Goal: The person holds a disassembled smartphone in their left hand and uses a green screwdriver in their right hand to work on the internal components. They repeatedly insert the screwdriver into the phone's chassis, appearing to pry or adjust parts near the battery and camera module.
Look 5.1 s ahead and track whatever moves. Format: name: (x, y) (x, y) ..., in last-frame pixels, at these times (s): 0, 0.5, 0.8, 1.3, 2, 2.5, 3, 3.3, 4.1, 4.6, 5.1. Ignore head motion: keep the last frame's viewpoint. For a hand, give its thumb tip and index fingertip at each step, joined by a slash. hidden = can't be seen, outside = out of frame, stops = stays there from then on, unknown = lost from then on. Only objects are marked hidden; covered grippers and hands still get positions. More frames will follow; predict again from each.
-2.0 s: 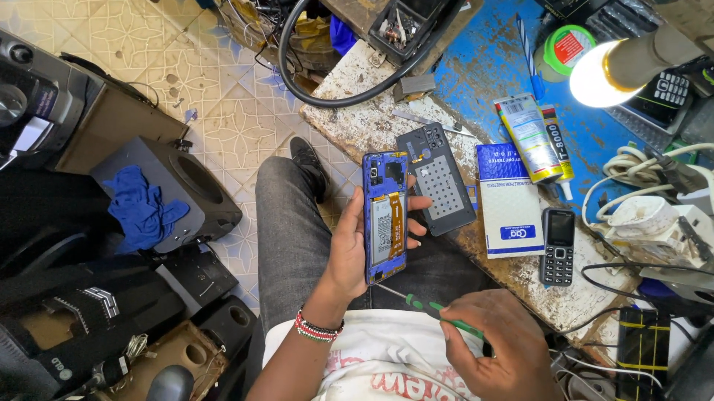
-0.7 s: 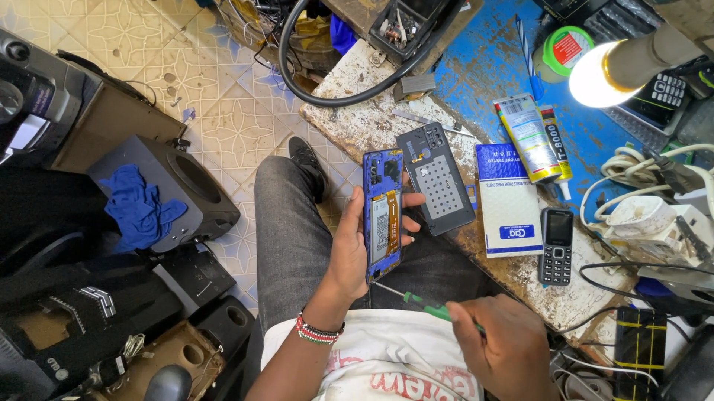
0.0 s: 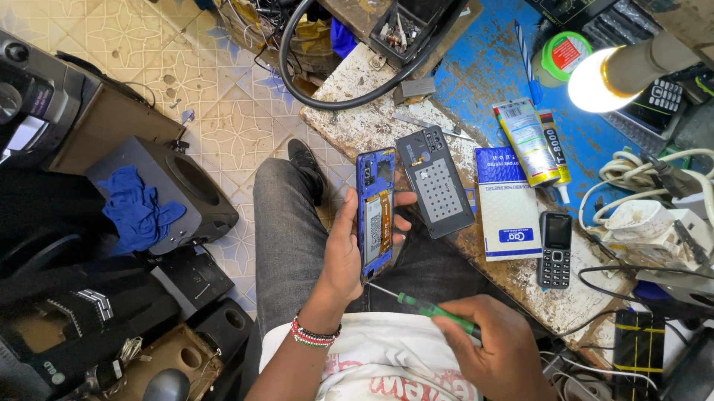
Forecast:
blue smartphone with exposed battery: (376, 214) (375, 214) (378, 214) (382, 216) (375, 213) (390, 214) (389, 219) (391, 221) (382, 213) (379, 213) (374, 210)
green screwdriver: (427, 310) (427, 310) (429, 310) (431, 309) (500, 223) (503, 244) (501, 256) (500, 258) (459, 305) (450, 300) (447, 293)
left hand: (351, 192)/(399, 188) (348, 192)/(397, 185) (353, 193)/(400, 179) (357, 197)/(405, 182) (339, 193)/(410, 186) (354, 192)/(439, 197) (351, 198)/(434, 197) (354, 201)/(438, 202) (346, 197)/(422, 190) (345, 207)/(412, 186) (340, 204)/(406, 185)
right hand: (440, 322)/(445, 311) (440, 321)/(445, 320) (446, 311)/(448, 317) (434, 323)/(441, 309) (498, 234)/(511, 225) (506, 259)/(516, 250) (508, 272)/(517, 262) (506, 275)/(520, 262) (469, 318)/(471, 305) (468, 310)/(469, 308) (460, 304)/(465, 305)

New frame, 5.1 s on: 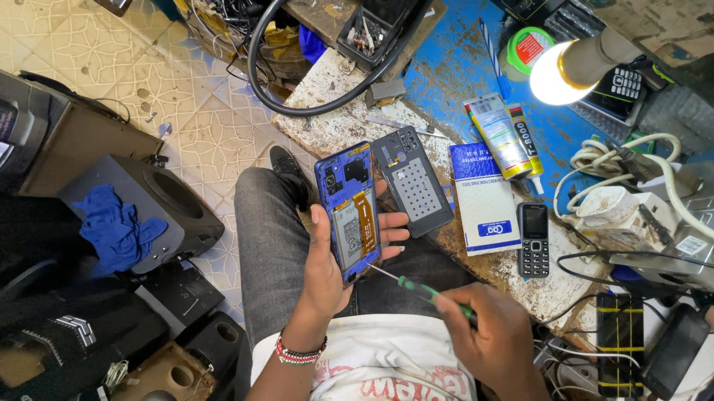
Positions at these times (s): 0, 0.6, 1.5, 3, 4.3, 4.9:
blue smartphone with exposed battery: (349, 215) (356, 215) (357, 218) (376, 220) (356, 215) (354, 216)
green screwdriver: (427, 293) (430, 294) (473, 212) (486, 246) (454, 298) (443, 292)
left hand: (314, 210)/(381, 188) (321, 211)/(388, 190) (320, 205)/(394, 198) (335, 202)/(420, 201) (314, 202)/(392, 187) (314, 213)/(383, 186)
right hand: (441, 303)/(446, 303) (447, 298)/(446, 300) (473, 221)/(482, 210) (496, 255)/(500, 246) (461, 313)/(463, 299) (453, 303)/(458, 303)

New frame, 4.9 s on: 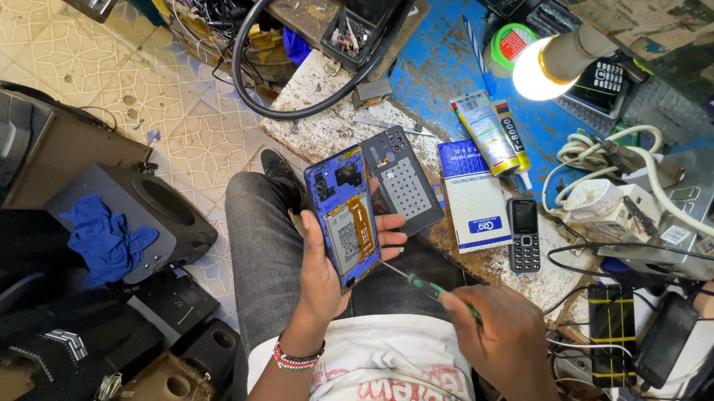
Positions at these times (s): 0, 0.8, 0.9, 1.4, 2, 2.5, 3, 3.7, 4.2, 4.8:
blue smartphone with exposed battery: (344, 218) (340, 217) (338, 216) (339, 216) (334, 218) (352, 222) (371, 212) (372, 215) (364, 215) (360, 214)
green screwdriver: (436, 292) (434, 290) (432, 289) (432, 288) (463, 231) (458, 227) (466, 236) (464, 241) (457, 285) (431, 302)
left hand: (303, 218)/(373, 188) (298, 219)/(370, 187) (297, 217)/(370, 187) (296, 217)/(370, 188) (295, 213)/(363, 187) (315, 208)/(392, 206) (336, 198)/(408, 193) (337, 199)/(411, 199) (326, 198)/(394, 186) (325, 198)/(389, 184)
right hand: (446, 302)/(451, 302) (448, 300)/(443, 295) (440, 306)/(444, 288) (435, 304)/(443, 287) (462, 241)/(474, 231) (458, 238)/(468, 228) (466, 247)/(474, 238) (469, 253)/(477, 244) (466, 294)/(469, 285) (436, 315)/(439, 304)

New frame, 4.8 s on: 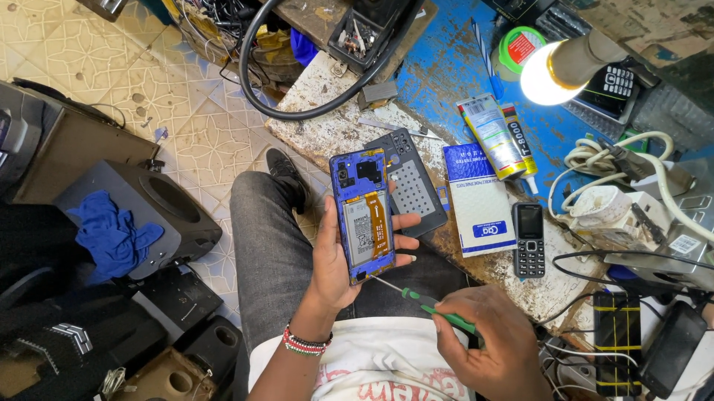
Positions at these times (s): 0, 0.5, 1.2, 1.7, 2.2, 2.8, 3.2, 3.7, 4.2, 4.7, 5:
blue smartphone with exposed battery: (363, 216) (363, 216) (359, 215) (355, 215) (351, 217) (384, 208) (387, 205) (371, 212) (379, 214) (382, 216) (384, 219)
green screwdriver: (433, 306) (428, 299) (424, 303) (419, 306) (470, 236) (472, 235) (478, 236) (472, 232) (478, 238) (481, 243) (475, 248)
left hand: (327, 200)/(392, 187) (329, 206)/(389, 187) (327, 206)/(385, 187) (322, 206)/(381, 188) (317, 206)/(376, 189) (350, 191)/(418, 191) (354, 186)/(425, 190) (340, 194)/(406, 197) (343, 196)/(417, 199) (346, 198)/(423, 201) (352, 201)/(424, 204)
right hand: (437, 319)/(440, 308) (445, 302)/(455, 315) (432, 317)/(439, 305) (424, 320)/(431, 307) (467, 249)/(478, 235) (471, 244)/(481, 234) (477, 244)/(487, 234) (471, 239)/(480, 230) (483, 243)/(487, 237) (486, 253)/(492, 243) (479, 261)/(486, 251)

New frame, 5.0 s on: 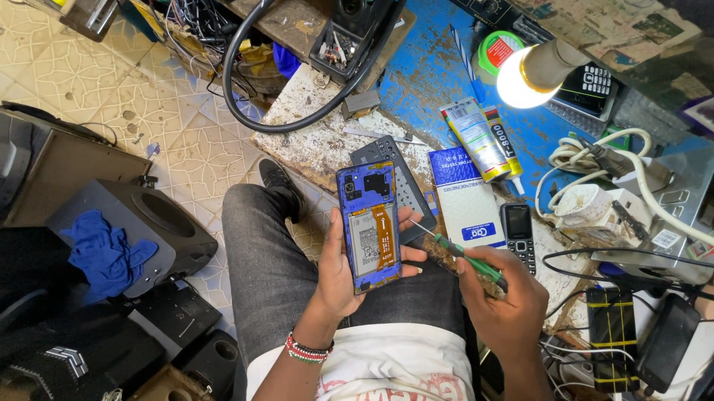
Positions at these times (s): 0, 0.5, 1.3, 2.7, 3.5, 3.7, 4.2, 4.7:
blue smartphone with exposed battery: (369, 227) (369, 228) (354, 226) (349, 224) (350, 224) (339, 222) (354, 227) (362, 223)
green screwdriver: (460, 252) (456, 254) (445, 292) (437, 285) (438, 285) (450, 254) (451, 234) (453, 233)
left hand: (335, 211)/(408, 210) (334, 216)/(400, 202) (317, 215)/(384, 196) (313, 218)/(376, 195) (313, 216)/(377, 196) (308, 215)/(361, 201) (320, 213)/(391, 210) (329, 209)/(396, 206)
right hand: (464, 265)/(471, 254) (459, 268)/(468, 255) (453, 303)/(454, 290) (443, 305)/(456, 276) (441, 291)/(446, 286) (451, 266)/(461, 253) (450, 244)/(461, 232) (453, 242)/(462, 230)

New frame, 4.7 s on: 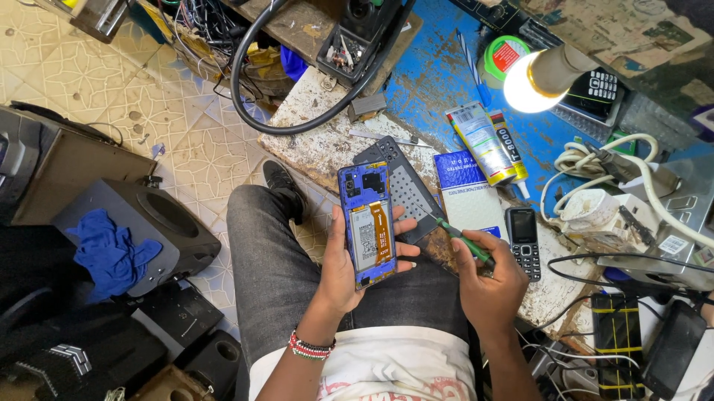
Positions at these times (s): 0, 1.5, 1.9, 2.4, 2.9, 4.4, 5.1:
blue smartphone with exposed battery: (368, 225) (364, 229) (363, 229) (363, 227) (368, 227) (363, 237) (357, 249)
green screwdriver: (459, 236) (459, 292) (436, 310) (431, 310) (417, 311) (418, 308) (459, 233)
left hand: (336, 211)/(402, 209) (326, 213)/(393, 199) (328, 212)/(394, 199) (330, 214)/(394, 198) (338, 216)/(393, 203) (336, 225)/(387, 199) (323, 218)/(391, 221)
right hand: (458, 245)/(467, 233) (471, 308)/(476, 294) (443, 325)/(446, 312) (440, 326)/(441, 312) (426, 323)/(427, 311) (428, 310)/(429, 309) (459, 242)/(465, 230)

